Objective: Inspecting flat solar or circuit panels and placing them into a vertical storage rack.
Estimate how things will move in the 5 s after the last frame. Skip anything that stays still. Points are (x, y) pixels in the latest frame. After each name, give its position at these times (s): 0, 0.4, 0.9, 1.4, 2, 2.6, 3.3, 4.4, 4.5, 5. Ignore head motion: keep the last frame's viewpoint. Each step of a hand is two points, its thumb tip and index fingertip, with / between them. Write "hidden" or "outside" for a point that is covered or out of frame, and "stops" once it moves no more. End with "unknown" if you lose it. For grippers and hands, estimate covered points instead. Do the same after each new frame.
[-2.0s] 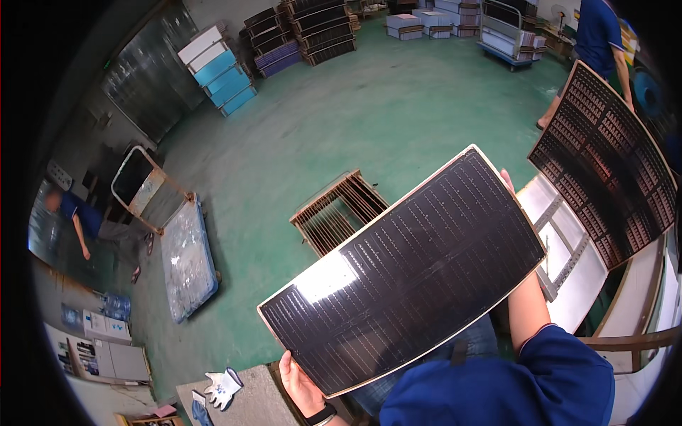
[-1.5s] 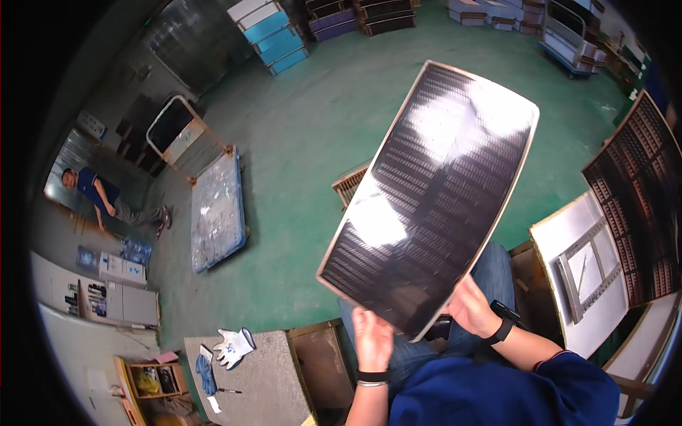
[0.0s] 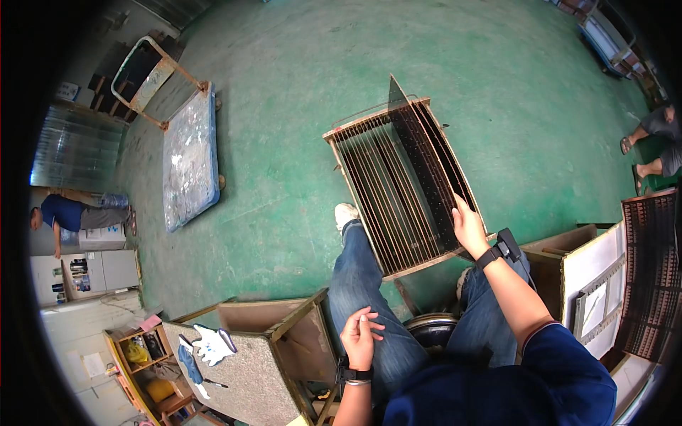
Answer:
black circuit panel with copper border: hidden hidden hidden (408, 177) (445, 189) (460, 310) (471, 323) (481, 322) (477, 320) (482, 332)
right hand: (455, 210)/(455, 192) (443, 206)/(442, 191) (426, 226)/(427, 218) (437, 223)/(437, 221) (491, 297)/(481, 270) (614, 280)/(610, 250) (604, 291)/(604, 277) (593, 269)/(586, 242) (593, 268)/(581, 250) (602, 272)/(602, 264)

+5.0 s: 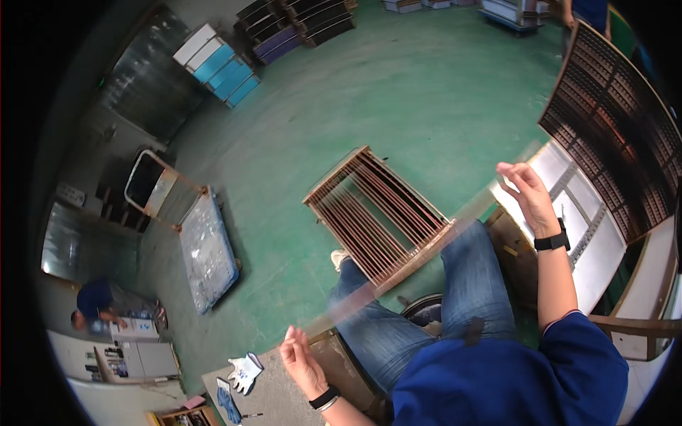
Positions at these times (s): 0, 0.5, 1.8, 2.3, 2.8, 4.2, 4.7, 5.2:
black circuit panel with copper border: (416, 261) (413, 253) (375, 190) (368, 190) (368, 190) hidden hidden hidden
black circuit panel with copper border: hidden hidden hidden hidden hidden (369, 188) (368, 198) (400, 248)
left hand: (296, 344)/(290, 336) (320, 331)/(322, 316) (345, 292)/(342, 290) (346, 292)/(343, 290) (345, 291)/(343, 290) (345, 289)/(344, 288) (350, 298)/(349, 283) (305, 336)/(307, 325)
right hand: (515, 174)/(511, 170) (518, 169)/(494, 154) (403, 205)/(398, 194) (397, 211)/(391, 198) (397, 212)/(392, 198) (411, 181)/(407, 181) (434, 219)/(423, 211) (533, 178)/(521, 163)

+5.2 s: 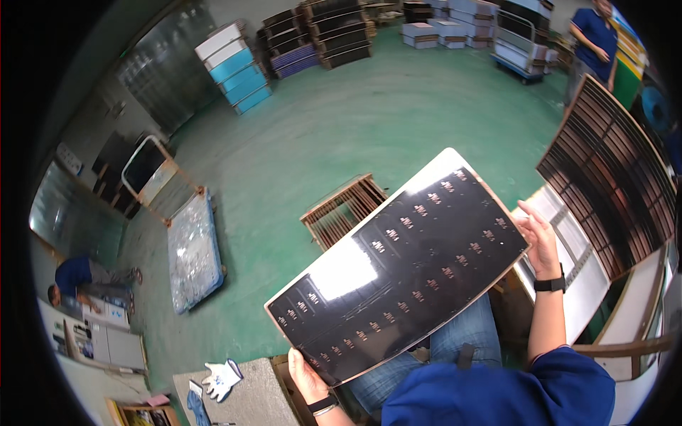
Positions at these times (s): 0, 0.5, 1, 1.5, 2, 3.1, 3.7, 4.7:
black circuit panel with copper border: (403, 272) (404, 277) (425, 297) (425, 291) (423, 284) (374, 207) (369, 225) hidden
left hand: (295, 350)/(298, 339) (276, 357)/(277, 346) (299, 355)/(287, 343) (302, 351)/(298, 337) (304, 348)/(295, 333) (347, 324)/(349, 318) (340, 313)/(341, 308) (341, 311)/(342, 307)
right hand: (530, 216)/(519, 203) (523, 232)/(516, 225) (540, 220)/(526, 212) (536, 230)/(521, 223) (531, 230)/(516, 222) (404, 242)/(403, 229) (390, 246)/(387, 237) (408, 220)/(410, 228)

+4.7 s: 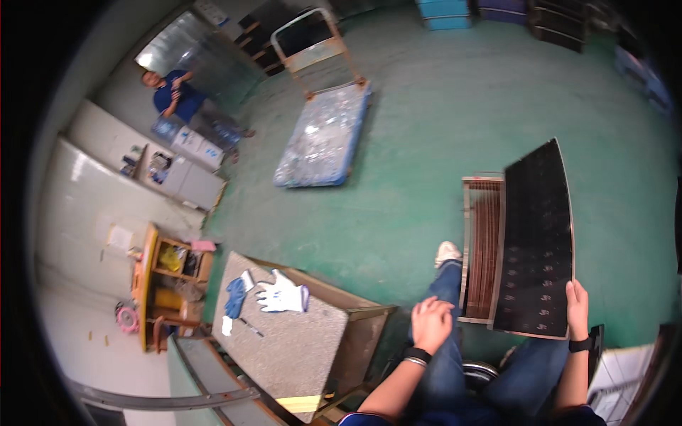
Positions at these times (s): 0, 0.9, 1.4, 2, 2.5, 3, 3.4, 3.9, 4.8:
black circuit panel with copper border: (536, 240) (515, 335) (518, 399) (524, 371) (539, 357) (565, 269) (562, 216) (531, 238) hidden
left hand: (447, 311)/(450, 307) (367, 341)/(377, 327) (360, 355)/(362, 353) (374, 355)/(379, 341) (379, 345)/(385, 329) (459, 356)/(466, 350) (438, 331)/(443, 326) (440, 324)/(445, 320) (443, 328)/(447, 322)
right hand: (567, 281)/(561, 288) (640, 343)/(641, 318) (635, 362)/(638, 353) (631, 360)/(636, 334) (637, 351)/(638, 326) (551, 356)/(561, 331) (568, 290)/(577, 276) (538, 280)/(545, 266) (503, 293)/(505, 284)

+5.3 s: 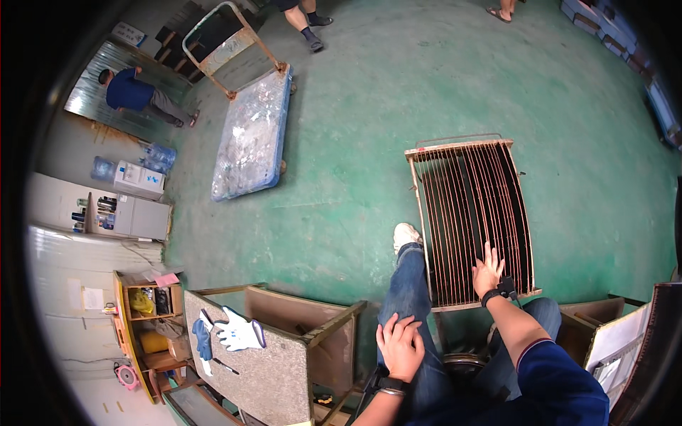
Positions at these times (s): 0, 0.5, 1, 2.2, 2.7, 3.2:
black circuit panel with copper border: hidden (511, 229) (479, 296) (498, 387) (513, 366) (533, 305)
left hand: (415, 332)/(418, 324) (416, 328)/(419, 320) (372, 369)/(378, 348) (329, 384)/(329, 370) (338, 372)/(334, 351) (390, 359)/(390, 349)
right hand: (476, 269)/(477, 260) (561, 276)/(552, 265) (580, 326)/(573, 298) (639, 319)/(633, 310) (639, 316)/(637, 298) (560, 367)/(544, 337)

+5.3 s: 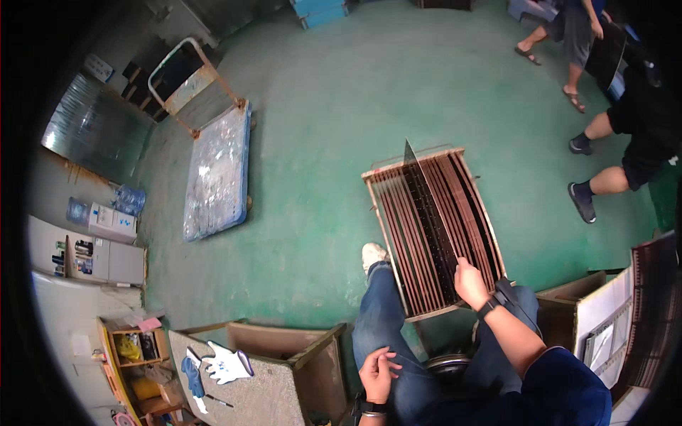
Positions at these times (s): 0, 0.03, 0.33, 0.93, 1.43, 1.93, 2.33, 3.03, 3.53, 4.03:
black circuit panel with copper border: (432, 224) (436, 220) (483, 210) (484, 319) (488, 349) (490, 357) (491, 380) (498, 372) (496, 366) (504, 358)
left hand: (385, 354)/(389, 348) (383, 354)/(387, 348) (396, 352)/(399, 341) (335, 379)/(339, 362) (312, 386)/(317, 370) (300, 405)/(300, 394) (330, 400)/(321, 390) (328, 401)/(327, 389) (330, 398)/(329, 387) (332, 390)/(330, 378)
right hand: (462, 265)/(462, 260) (469, 264)/(469, 259) (536, 270)/(526, 258) (621, 291)/(616, 270) (616, 312)/(611, 290) (607, 313)/(608, 306) (615, 300)/(605, 290) (618, 304)/(607, 294) (615, 301)/(602, 293) (618, 296)/(606, 282)

